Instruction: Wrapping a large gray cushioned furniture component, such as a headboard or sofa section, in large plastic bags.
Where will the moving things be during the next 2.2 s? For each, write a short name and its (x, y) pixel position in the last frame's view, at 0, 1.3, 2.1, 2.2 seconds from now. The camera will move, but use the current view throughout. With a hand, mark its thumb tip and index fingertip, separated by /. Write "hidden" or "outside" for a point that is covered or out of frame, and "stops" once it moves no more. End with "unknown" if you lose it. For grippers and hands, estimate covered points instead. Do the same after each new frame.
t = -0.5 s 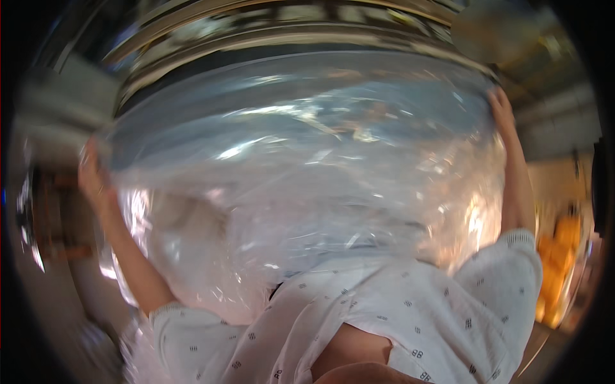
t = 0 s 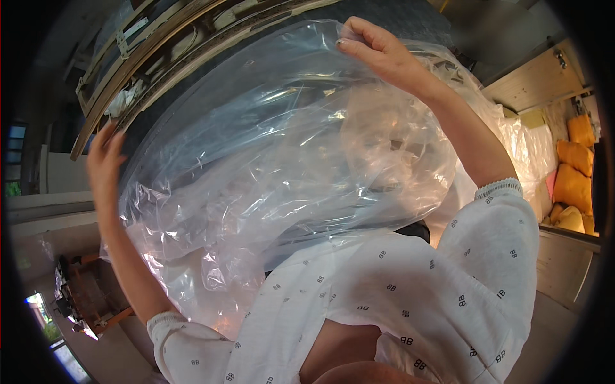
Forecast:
large clear plastic bag: (279, 168) (374, 169) (322, 124) (319, 122)
left hand: (115, 149)/(106, 138) (103, 182)/(103, 183) (93, 224)/(91, 228) (96, 219)/(95, 222)
right hand: (341, 46)/(351, 50) (520, 179)/(522, 179) (421, 4)/(420, 10) (423, 4)/(425, 9)

